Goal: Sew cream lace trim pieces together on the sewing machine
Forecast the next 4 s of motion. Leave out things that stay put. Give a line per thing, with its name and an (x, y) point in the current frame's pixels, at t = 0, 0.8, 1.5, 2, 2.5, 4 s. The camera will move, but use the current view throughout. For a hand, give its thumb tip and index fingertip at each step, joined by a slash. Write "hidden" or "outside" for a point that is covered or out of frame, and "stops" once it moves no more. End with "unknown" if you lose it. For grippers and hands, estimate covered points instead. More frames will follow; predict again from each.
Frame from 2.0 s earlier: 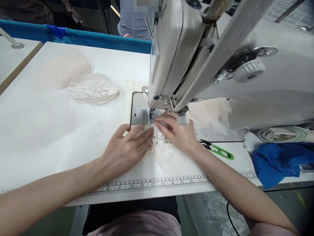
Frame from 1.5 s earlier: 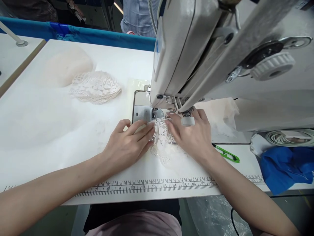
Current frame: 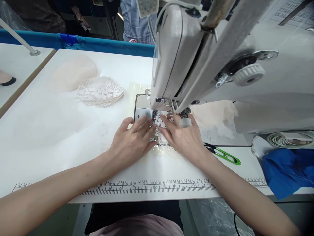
left hand: (155, 137)/(157, 126) (149, 129)/(156, 126) (153, 124)/(153, 128) (153, 143)/(155, 128) (152, 138)/(154, 125) (152, 132)/(154, 124)
right hand: (161, 127)/(162, 119) (163, 129)/(161, 130) (164, 126)/(159, 125) (163, 136)/(159, 135) (165, 132)/(159, 133) (160, 129)/(156, 122)

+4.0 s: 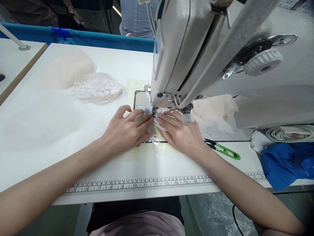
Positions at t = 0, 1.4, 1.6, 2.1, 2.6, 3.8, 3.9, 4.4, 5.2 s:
cream lace piece: (160, 121) (152, 128) (147, 123) (146, 120) (145, 117) (143, 115) (143, 116) (149, 119) (146, 115)
left hand: (152, 130)/(155, 121) (143, 128)/(151, 124) (136, 121)/(143, 121) (144, 125)/(149, 121) (146, 126)/(152, 119) (146, 131)/(150, 127) (145, 129)/(149, 128) (155, 121)/(154, 115) (152, 128)/(154, 127)
right hand: (160, 126)/(156, 119) (178, 122)/(163, 119) (176, 124)/(163, 123) (167, 127)/(156, 125) (169, 125)/(156, 125) (164, 126)/(156, 124) (163, 124)/(155, 122) (159, 118)/(157, 117) (159, 129)/(157, 129)

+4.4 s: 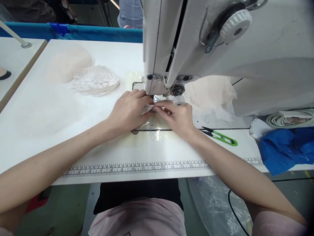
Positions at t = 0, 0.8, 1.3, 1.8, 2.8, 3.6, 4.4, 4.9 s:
cream lace piece: (146, 108) (143, 104) (140, 102) (141, 100) (139, 96) (138, 93) (89, 138) (88, 76)
left hand: (152, 110)/(151, 104) (149, 116)/(151, 116) (145, 120)/(153, 114) (146, 117)/(153, 112) (145, 115)/(153, 111) (144, 111)/(149, 105) (96, 119)/(99, 122) (81, 60)/(87, 63)
right hand: (155, 106)/(154, 106) (156, 117)/(154, 118) (156, 120)/(155, 117) (157, 118)/(155, 114) (158, 114)/(156, 110) (159, 111)/(158, 107) (102, 118)/(114, 120) (101, 71)/(104, 63)

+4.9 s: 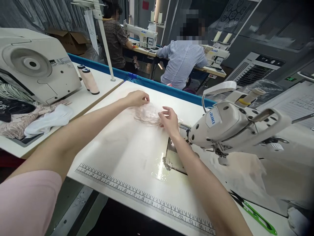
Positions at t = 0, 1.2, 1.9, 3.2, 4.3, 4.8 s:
cream lace piece: (149, 111) (158, 114) stops
sheer mesh piece: hidden (126, 140) (147, 153) (165, 168) (191, 188) (203, 216)
stack of cream lace pieces: (148, 116) (157, 116) stops
left hand: (148, 101)/(149, 103) (128, 155)/(130, 143) (121, 141)/(126, 137) (132, 147)/(136, 133) (183, 165)/(178, 153) (190, 179)/(184, 176)
right hand: (160, 113)/(161, 108) (148, 140)/(137, 132) (165, 161)/(163, 163) (183, 175)/(180, 177) (213, 196)/(213, 200) (232, 206)/(228, 210)

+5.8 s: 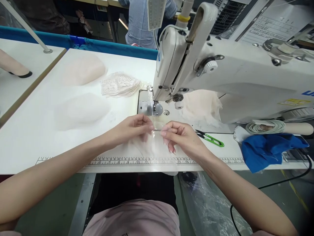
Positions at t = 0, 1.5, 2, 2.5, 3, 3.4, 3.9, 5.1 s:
sheer mesh piece: (158, 146) (155, 132) (155, 132) (157, 140) (160, 130) (159, 129) (158, 126) (158, 121)
left hand: (157, 126)/(153, 128) (151, 120)/(152, 122) (152, 119)/(153, 119) (154, 128)/(150, 132) (151, 122)/(156, 120) (154, 125)/(157, 118) (152, 122)/(157, 115) (153, 118)/(159, 112)
right hand: (161, 134)/(163, 135) (158, 120)/(156, 118) (159, 121)/(155, 120) (160, 126)/(158, 129) (158, 114)/(156, 117) (161, 114)/(158, 109) (162, 119)/(157, 112) (164, 116)/(160, 109)

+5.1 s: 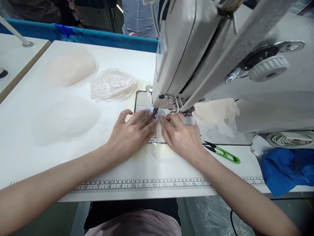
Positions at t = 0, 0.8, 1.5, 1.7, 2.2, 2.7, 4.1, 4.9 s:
sheer mesh piece: (158, 131) (158, 134) (160, 129) (158, 135) (157, 133) (157, 126) (154, 123) (154, 119)
left hand: (152, 129)/(158, 121) (148, 135)/(146, 138) (156, 130)/(145, 139) (153, 140)/(152, 141) (146, 140)/(156, 135) (150, 129)/(157, 122) (150, 128)/(157, 123) (149, 124)/(154, 121)
right hand: (165, 126)/(160, 116) (168, 140)/(169, 144) (170, 130)/(164, 128) (166, 140)/(162, 139) (166, 139)/(163, 141) (167, 127)/(161, 127) (164, 128)/(157, 128) (164, 124)/(157, 124)

